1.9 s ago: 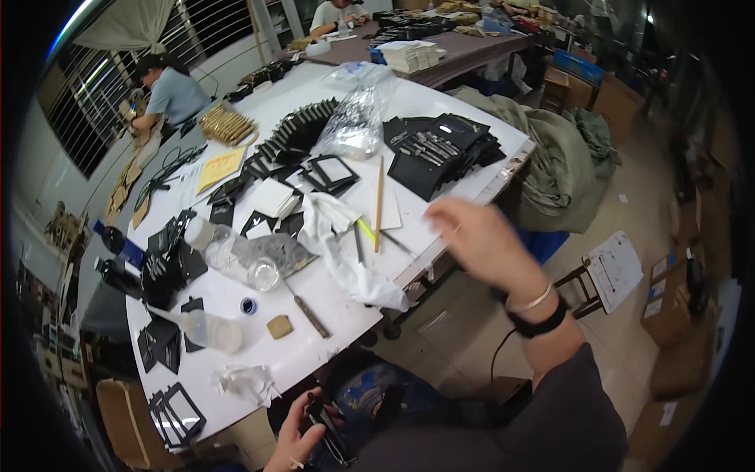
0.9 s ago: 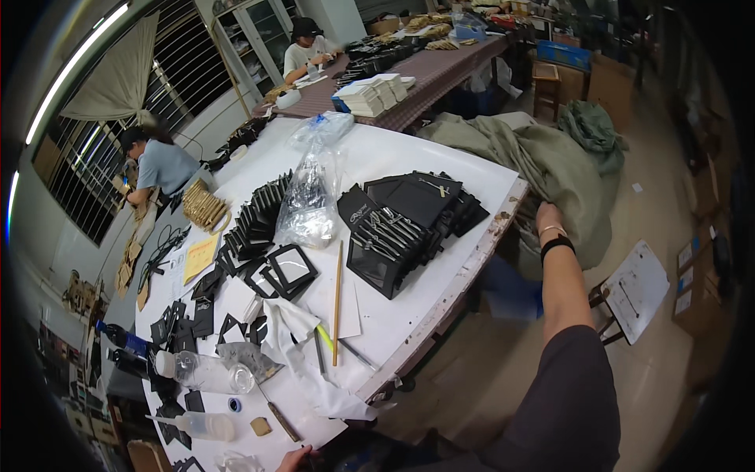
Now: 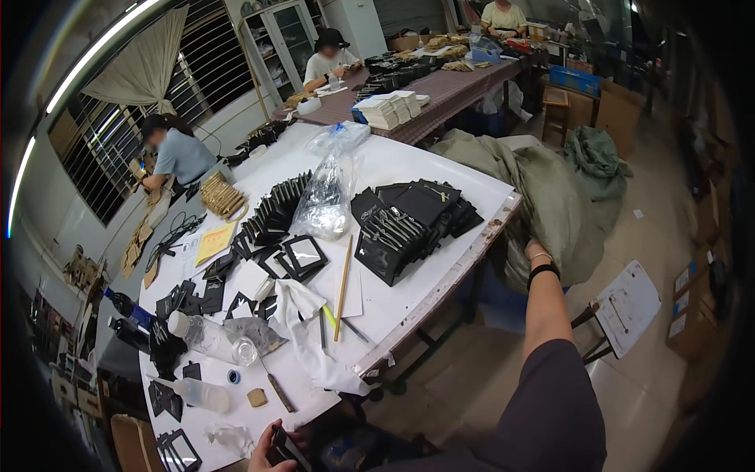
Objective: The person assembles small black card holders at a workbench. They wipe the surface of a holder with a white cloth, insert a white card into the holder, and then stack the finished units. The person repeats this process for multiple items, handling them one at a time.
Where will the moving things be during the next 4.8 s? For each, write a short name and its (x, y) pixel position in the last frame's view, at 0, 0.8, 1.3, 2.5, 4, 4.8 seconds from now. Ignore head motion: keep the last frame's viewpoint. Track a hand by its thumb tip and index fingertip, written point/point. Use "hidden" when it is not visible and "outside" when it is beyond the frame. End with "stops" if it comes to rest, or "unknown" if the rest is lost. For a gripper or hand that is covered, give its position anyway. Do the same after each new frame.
black card holder: (287, 452) (292, 471) outside outside outside outside
large olive green sack: (545, 201) (541, 234) stops
left hand: (296, 462)/(279, 425) (309, 468)/(285, 434) outside/(275, 461) outside/(235, 447) outside/(235, 452) (265, 471)/(230, 450)
right hand: (530, 238)/(534, 238) (383, 452)/(362, 436) outside outside/(270, 464) (295, 463)/(290, 456) outside/(277, 471)

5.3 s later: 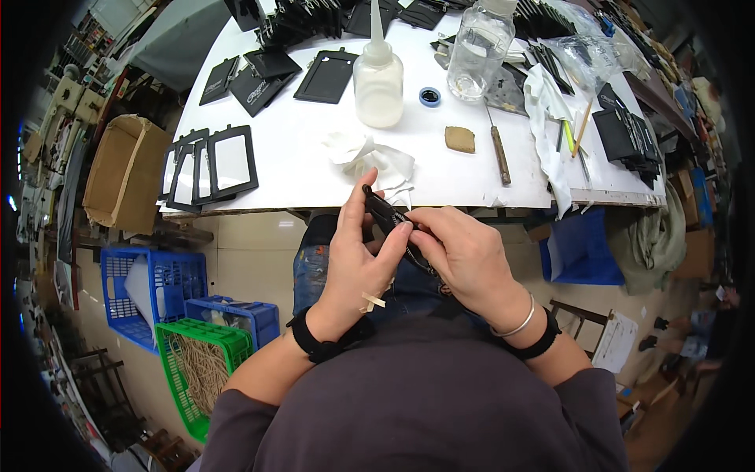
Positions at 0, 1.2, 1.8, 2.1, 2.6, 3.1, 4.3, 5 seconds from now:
black card holder: (395, 224) (375, 253) (323, 228) (302, 199) (223, 167) stops
white card: hidden hidden hidden (303, 204) (223, 168) stops
black card holder: (613, 136) (613, 136) (613, 136) (613, 136) (613, 136) (606, 138) (429, 270) (420, 288)
left hand: (406, 230)/(368, 174) (370, 297)/(378, 271) (342, 286)/(323, 210) (281, 230)/(274, 187) (198, 201)/(191, 170) (366, 258)/(390, 227) (391, 263)/(409, 242) (390, 250)/(422, 272)
right hand: (414, 236)/(416, 218) (415, 275)/(426, 267) (328, 241)/(342, 235) (346, 248)/(353, 230) (611, 137)/(608, 137) (607, 157)/(627, 148) (471, 238)/(466, 236) (425, 235)/(418, 231)

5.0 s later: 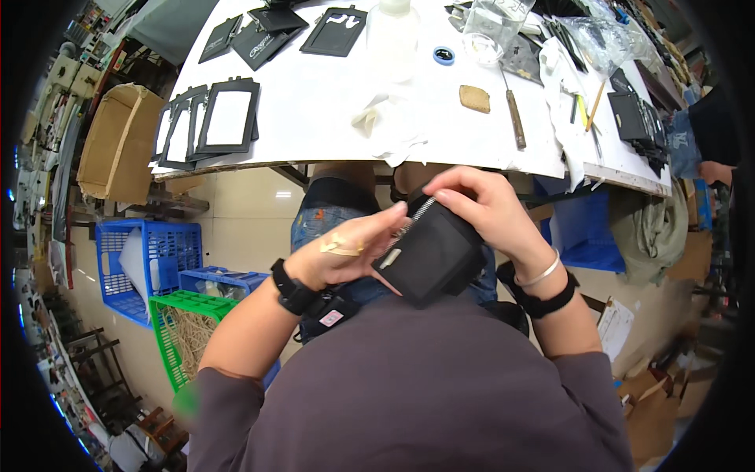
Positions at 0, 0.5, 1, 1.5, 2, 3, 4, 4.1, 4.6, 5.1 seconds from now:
black card holder: (429, 251) (373, 210) (357, 192) (346, 175) (362, 193) (299, 228) (290, 237) (289, 237) (279, 229) (276, 225)
left hand: (401, 207)/(433, 234) (335, 195)/(379, 196) (319, 189)/(362, 178) (308, 178)/(350, 164) (321, 181)/(366, 179) (276, 191)/(309, 196) (262, 211)/(301, 209) unknown
right hand: (439, 193)/(431, 190) (430, 211)/(429, 207) (382, 250)/(382, 244) (368, 229)/(374, 229) (424, 197)/(427, 194) (545, 302)/(546, 307) (516, 343)/(517, 314) (513, 353)/(521, 315) (520, 367)/(535, 331) (511, 365)/(515, 363)

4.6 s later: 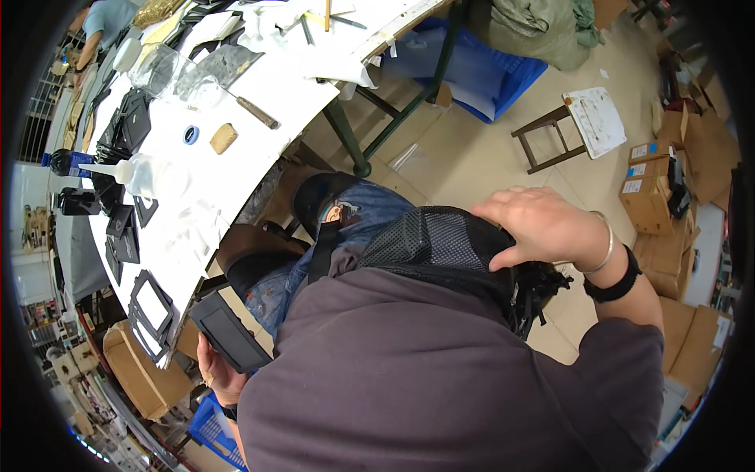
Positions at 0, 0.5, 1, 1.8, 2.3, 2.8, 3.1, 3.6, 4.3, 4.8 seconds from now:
black card holder: (229, 334) (225, 333) (222, 334) (220, 331) (222, 333) (199, 306) (202, 294) (203, 253) (202, 284) (203, 282)
small white cloth: (192, 234) (192, 234) (192, 234) (192, 234) (192, 234) (192, 234) (183, 224) (199, 279) (190, 264) (200, 269)
left hand: (198, 336)/(214, 316) (194, 336)/(209, 314) (193, 335)/(207, 315) (190, 332)/(204, 312) (187, 339)/(206, 315) (176, 322)/(186, 277) (182, 307)/(192, 266) (198, 295)/(203, 264) (193, 295)/(191, 270) (192, 295)/(193, 268)
right hand: (493, 265)/(478, 220) (471, 278)/(474, 272) (487, 272)/(489, 254) (474, 277)/(477, 268) (478, 298)/(463, 283) (191, 226)/(178, 219) (183, 206)/(167, 204) (223, 294)/(205, 295) (214, 288)/(189, 287) (220, 292)/(199, 291)

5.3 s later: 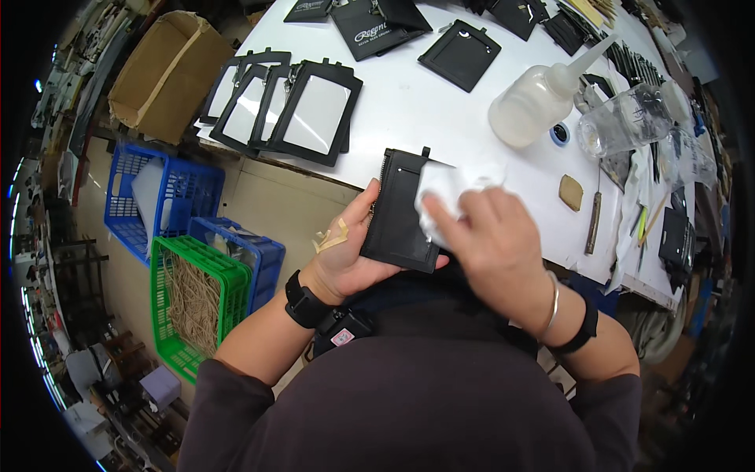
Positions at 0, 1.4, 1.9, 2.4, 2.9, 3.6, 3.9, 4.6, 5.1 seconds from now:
small white cloth: (453, 195) (522, 309) (567, 308) (653, 138) (580, 85) (604, 88) (613, 89) (423, 184) (440, 257)
clear plastic bottle with white cap: (629, 120) (629, 120) (629, 120) (656, 101) (630, 79) (536, 80) (565, 89) (631, 119) (631, 119)
left hand: (371, 178)/(427, 183) (368, 174)/(437, 177) (366, 176)/(432, 178) (360, 178)/(427, 179) (354, 174)/(426, 181) (370, 181)/(435, 186) (374, 173)/(441, 183) (375, 179)/(434, 184) (380, 175)/(445, 183)
right hand: (460, 232)/(447, 200) (534, 270)/(539, 276) (610, 344)/(599, 332) (658, 103)/(656, 101) (603, 40)/(616, 37) (626, 41)/(632, 42) (600, 61)/(608, 29) (440, 224)/(428, 198) (457, 273)/(449, 250)

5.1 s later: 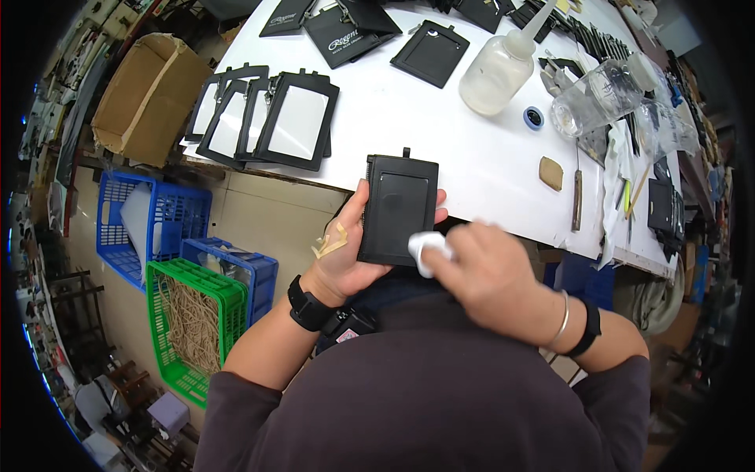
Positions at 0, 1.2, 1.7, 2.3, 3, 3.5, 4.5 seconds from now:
black card holder: (399, 211) (385, 222) (413, 265) (444, 273) (444, 303) (461, 289) (397, 231)
small white cloth: (429, 250) hidden (458, 116) stops
left hand: (363, 176)/(426, 178) (352, 190)/(412, 191) (392, 206)/(440, 226) (440, 236)/(456, 254) (443, 286)/(457, 252) (461, 299)/(480, 248) (357, 167)/(429, 184)
right hand: (448, 263)/(437, 241) (445, 158)/(442, 131) (440, 240)/(449, 222) (462, 275)/(475, 252) (461, 319)/(452, 274) (477, 308)/(469, 294) (594, 89)/(607, 100)

